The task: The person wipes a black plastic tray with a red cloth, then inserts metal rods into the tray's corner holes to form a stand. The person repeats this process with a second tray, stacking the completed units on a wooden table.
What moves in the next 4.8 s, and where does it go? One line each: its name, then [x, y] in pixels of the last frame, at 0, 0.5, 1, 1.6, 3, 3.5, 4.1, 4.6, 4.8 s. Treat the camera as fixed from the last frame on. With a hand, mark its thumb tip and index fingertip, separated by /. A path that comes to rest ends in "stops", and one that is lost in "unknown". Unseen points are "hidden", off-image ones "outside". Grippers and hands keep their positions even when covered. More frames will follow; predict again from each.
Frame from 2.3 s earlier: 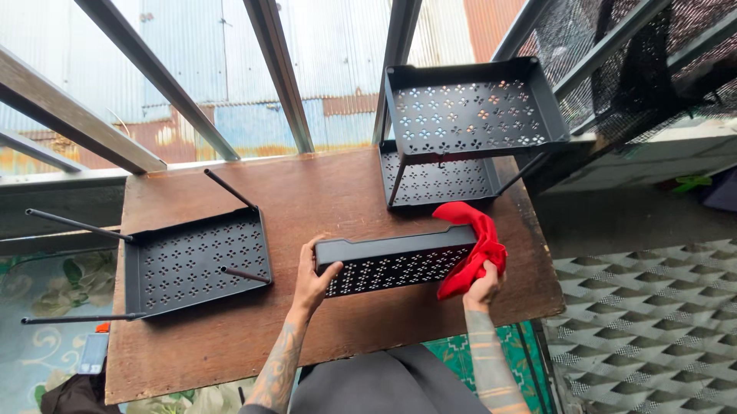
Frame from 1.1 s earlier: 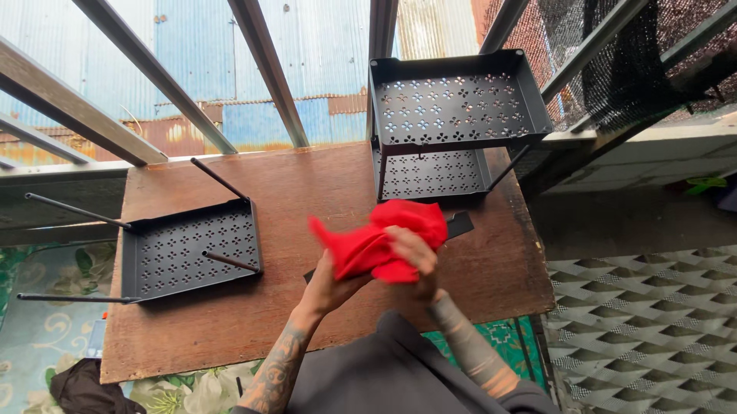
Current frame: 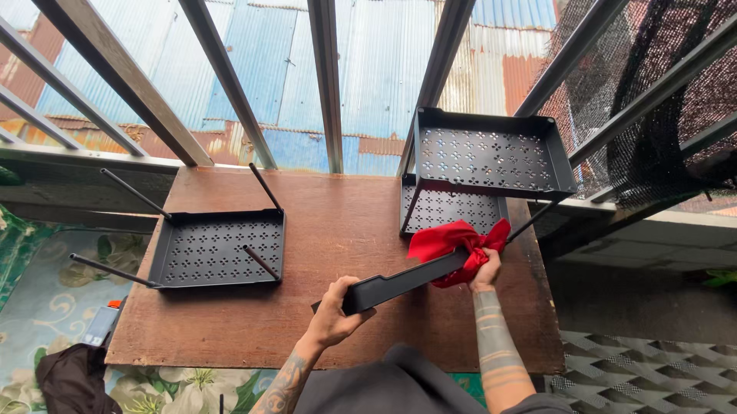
black perforated plastic tray: [403, 282] [416, 287] [405, 284] [408, 280] [420, 271] [400, 280] [407, 278] [395, 278] [395, 277]
red cloth: [461, 247] [495, 257] [440, 270] [460, 249] [464, 239] [451, 251] [456, 258] [471, 279] [476, 263]
left hand: [373, 312]/[363, 286] [371, 309]/[362, 279] [410, 314]/[411, 292] [391, 304]/[391, 284] [380, 316]/[380, 296] [383, 313]/[355, 268] [389, 300]/[388, 260] [402, 292]/[401, 255] [388, 293]/[380, 264]
right hand: [489, 244]/[480, 235] [506, 269]/[501, 261] [390, 293]/[403, 275] [450, 257]/[455, 236] [492, 247]/[482, 232] [458, 259]/[454, 258] [458, 267]/[460, 256] [491, 299]/[489, 288] [511, 289]/[514, 277]

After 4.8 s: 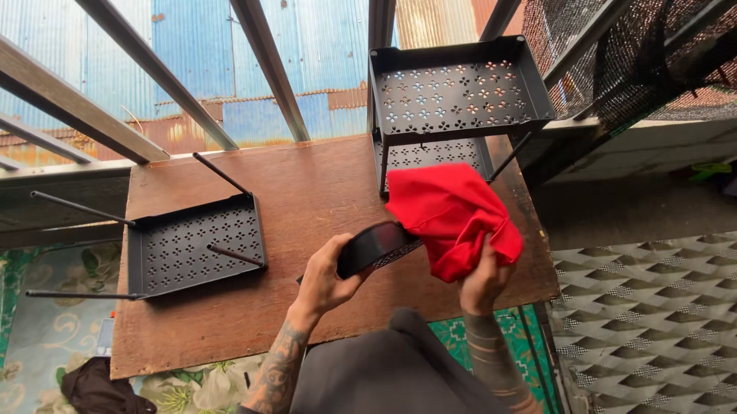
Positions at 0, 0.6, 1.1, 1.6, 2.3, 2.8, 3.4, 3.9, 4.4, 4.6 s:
black perforated plastic tray: [374, 250] [367, 263] [359, 265] [365, 250] [357, 252] [348, 257] [335, 265] [346, 258] [391, 253] [393, 252]
red cloth: [455, 219] [414, 237] [413, 243] [476, 222] [463, 221] [427, 232] [419, 217] [415, 220] [424, 223] [402, 229]
left hand: [371, 267]/[356, 240] [352, 282]/[336, 257] [358, 282]/[337, 264] [335, 277]/[317, 261] [311, 281]/[295, 248] [300, 283]/[290, 253] [384, 264]/[380, 233] [379, 259]/[373, 236] [371, 280]/[365, 251] [378, 288]/[367, 254]
right hand: [494, 238]/[495, 225] [426, 257]/[426, 242] [404, 276]/[400, 242] [501, 224]/[526, 217] [487, 220]/[495, 207] [425, 232]/[431, 210] [418, 246]/[410, 228] [429, 226]/[425, 211] [425, 223]/[422, 208] [405, 238]/[400, 213]

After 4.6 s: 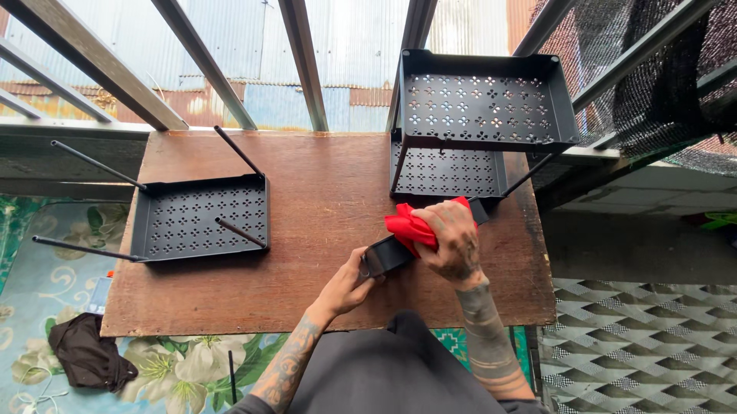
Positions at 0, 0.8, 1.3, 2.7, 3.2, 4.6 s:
black perforated plastic tray: [401, 247] [430, 231] [399, 241] [428, 224] [398, 240] [403, 231]
red cloth: [415, 225] [399, 228] [446, 207] [380, 236] [457, 205] [395, 232]
left hand: [380, 280]/[374, 246] [385, 276]/[384, 249] [371, 274]/[353, 241] [368, 262]/[365, 245] [365, 262]/[350, 239] [387, 277]/[388, 244]
right hand: [416, 235]/[415, 209] [397, 260]/[386, 231] [465, 213]/[472, 196] [388, 249]/[380, 227] [493, 198]/[483, 191] [400, 242]/[401, 216]

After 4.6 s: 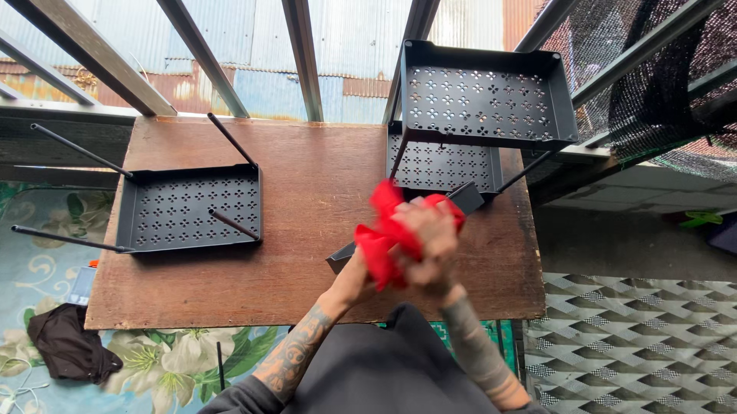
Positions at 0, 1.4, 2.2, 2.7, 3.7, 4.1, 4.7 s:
black perforated plastic tray: [403, 228] [395, 247] [363, 245] [375, 250] [344, 237] [352, 239] [356, 240]
red cloth: [397, 230] [460, 216] [406, 279] [509, 253] [401, 233] [437, 219] [419, 219]
left hand: [387, 274]/[388, 241] [376, 275]/[366, 244] [350, 267]/[329, 243] [357, 267]/[345, 240] [315, 257]/[298, 237] [311, 255]/[299, 231] [328, 255]/[315, 211]
right hand: [403, 239]/[404, 214] [460, 211]/[452, 211] [446, 278]/[432, 272] [577, 235]/[550, 218] [413, 245]/[416, 228] [465, 229]/[467, 202] [424, 234]/[428, 214]

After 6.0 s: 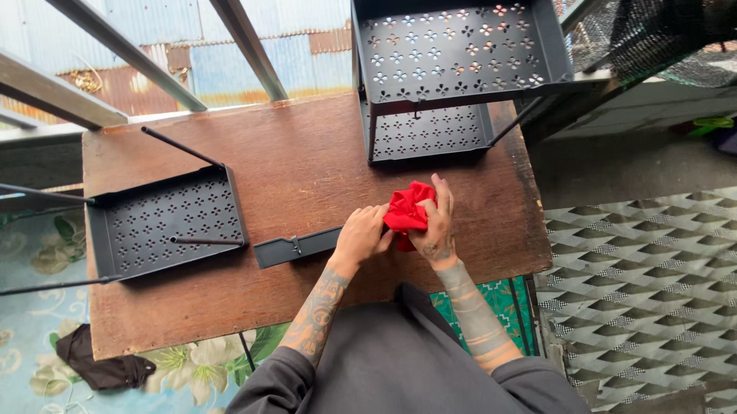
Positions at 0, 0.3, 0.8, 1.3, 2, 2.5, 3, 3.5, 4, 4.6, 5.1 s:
black perforated plastic tray: [325, 241] [329, 240] [339, 242] [378, 226] [373, 227] [388, 221] [369, 240] [359, 239] [350, 244] [355, 238] [353, 235]
red cloth: [409, 209] [415, 207] [433, 211] [387, 199] [391, 210] [450, 190] [394, 212] [390, 220] [381, 228] [390, 229] [405, 210]
left hand: [392, 233]/[388, 205] [398, 236]/[390, 213] [401, 240]/[392, 215] [382, 237]/[370, 202] [380, 239]/[371, 204] [361, 250]/[349, 219] [368, 257]/[360, 226] [358, 253]/[351, 225] [356, 256]/[338, 226] [359, 253]/[338, 227] [347, 258]/[322, 240]
right hand: [407, 219]/[420, 205] [410, 212]/[424, 191] [432, 204]/[424, 195] [382, 197]/[392, 186] [406, 220]/[400, 185] [443, 185]/[447, 174] [386, 215]/[405, 188] [408, 223]/[407, 208] [373, 225]/[378, 205] [378, 217]/[382, 191] [410, 212]/[410, 191]

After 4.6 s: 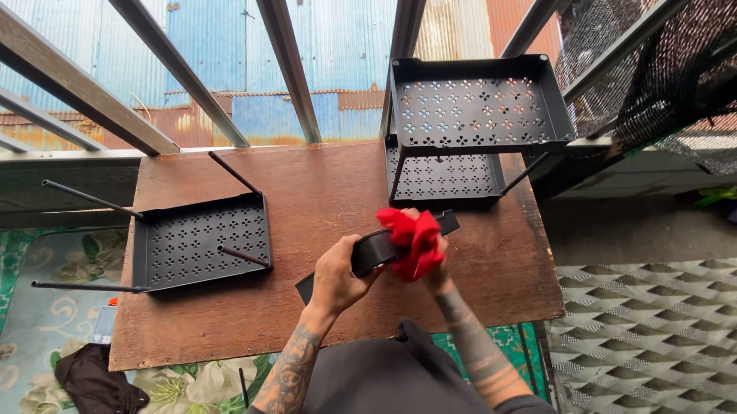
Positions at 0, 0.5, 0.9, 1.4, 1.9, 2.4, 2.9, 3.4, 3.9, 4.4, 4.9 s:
black perforated plastic tray: [378, 250] [376, 246] [393, 240] [406, 245] [442, 222] [439, 219] [444, 221] [416, 234] [432, 226] [413, 226] [397, 230]
red cloth: [412, 241] [424, 229] [465, 208] [468, 211] [386, 245] [385, 249] [399, 243] [476, 202] [377, 262] [401, 277] [417, 232]
left hand: [380, 264]/[363, 238] [369, 268]/[347, 249] [359, 266]/[335, 241] [365, 271]/[347, 252] [399, 262]/[396, 241] [397, 266]/[391, 242] [394, 269]/[389, 248] [390, 267]/[374, 233] [391, 280]/[385, 255] [372, 281]/[367, 254] [362, 276]/[360, 235]
right hand: [402, 230]/[406, 206] [428, 231]/[429, 212] [470, 203]/[458, 195] [465, 204]/[466, 192] [385, 250]/[394, 218] [401, 249]/[398, 218] [408, 257]/[410, 233] [480, 201]/[485, 188] [366, 273]/[374, 243] [400, 269]/[410, 244] [412, 247]/[416, 229]

